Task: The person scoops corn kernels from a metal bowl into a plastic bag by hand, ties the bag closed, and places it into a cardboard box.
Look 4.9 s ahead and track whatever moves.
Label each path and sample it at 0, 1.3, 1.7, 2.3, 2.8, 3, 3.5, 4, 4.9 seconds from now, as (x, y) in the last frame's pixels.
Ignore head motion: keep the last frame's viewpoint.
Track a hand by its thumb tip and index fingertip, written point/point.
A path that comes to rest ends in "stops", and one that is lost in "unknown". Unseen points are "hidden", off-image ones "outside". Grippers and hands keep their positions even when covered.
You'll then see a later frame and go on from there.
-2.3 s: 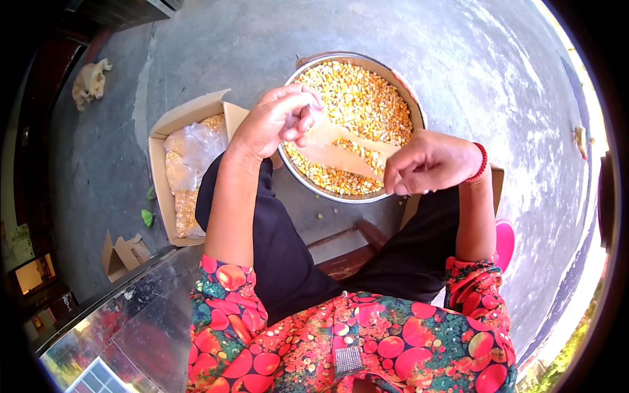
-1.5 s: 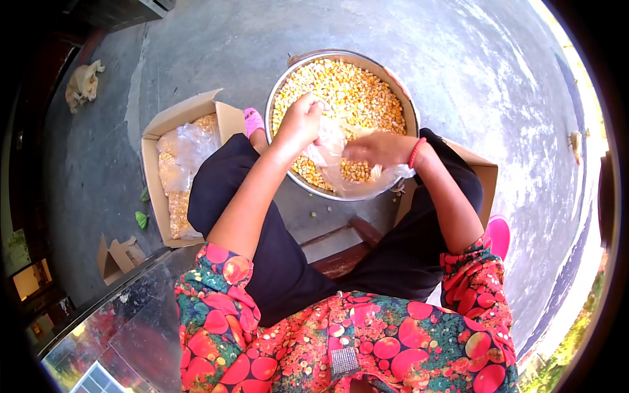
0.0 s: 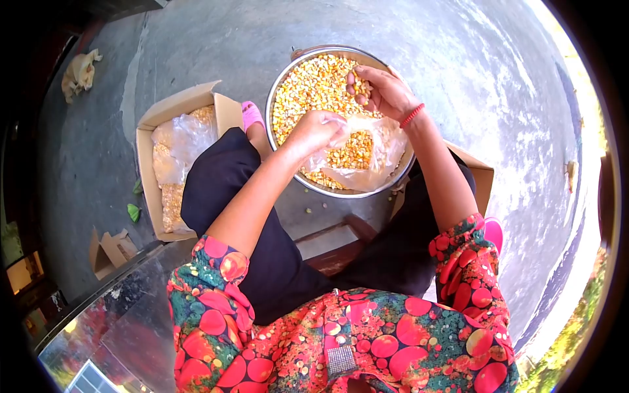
clear plastic bag of corn kernels: (356, 154) (355, 157) (356, 157) (347, 139) (342, 133) (342, 126) (368, 123) (381, 131) (159, 164)
left hand: (340, 127)/(348, 129) (342, 125)/(338, 135) (335, 111)/(335, 123) (312, 89)/(300, 95) (334, 74)/(331, 53) (326, 67)/(319, 44) (371, 146)/(368, 65) (393, 104)/(397, 100) (152, 144)/(158, 147)
right hand: (358, 71)/(351, 84) (353, 80)/(346, 92) (353, 123)/(345, 131) (396, 121)/(388, 121) (373, 96)/(359, 81) (382, 85)/(368, 66) (382, 99)/(375, 106) (408, 79)/(392, 79) (392, 92)/(387, 91)

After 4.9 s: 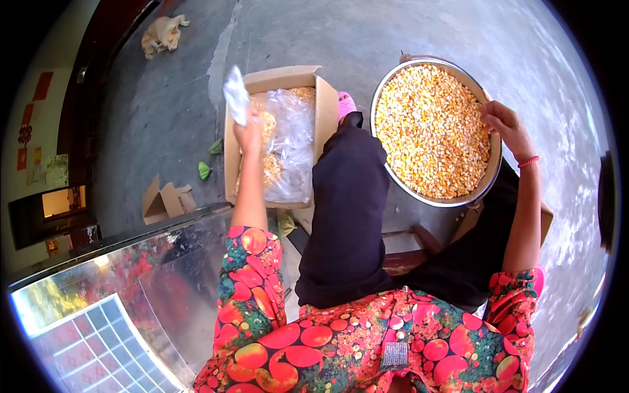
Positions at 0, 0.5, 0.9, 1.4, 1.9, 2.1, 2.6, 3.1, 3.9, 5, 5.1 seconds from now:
clear plastic bag of corn kernels: (258, 126) (281, 124) (281, 124) hidden hidden hidden hidden hidden hidden hidden hidden
left hand: (250, 108)/(255, 112) (302, 163)/(296, 159) (302, 144)/(305, 141) unknown
right hand: (487, 115)/(482, 112) (488, 117)/(482, 113) (495, 157)/(490, 149) (409, 250)/(405, 241) (428, 232)/(426, 225) (427, 230)/(428, 221) (429, 230)/(425, 224) (431, 229)/(430, 223) (430, 231)/(429, 224) (491, 268)/(498, 256) (489, 267)/(496, 256)

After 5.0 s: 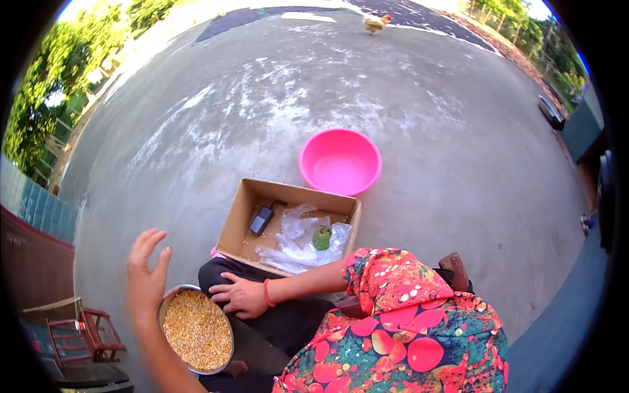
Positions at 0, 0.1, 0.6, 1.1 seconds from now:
left hand: (165, 253)/(161, 237) (195, 249)/(195, 241) (220, 270)/(221, 277) (214, 273)/(216, 276)
right hand: (239, 316)/(230, 312) (238, 319)/(229, 315) (237, 328)/(229, 324) (233, 329)/(228, 326)

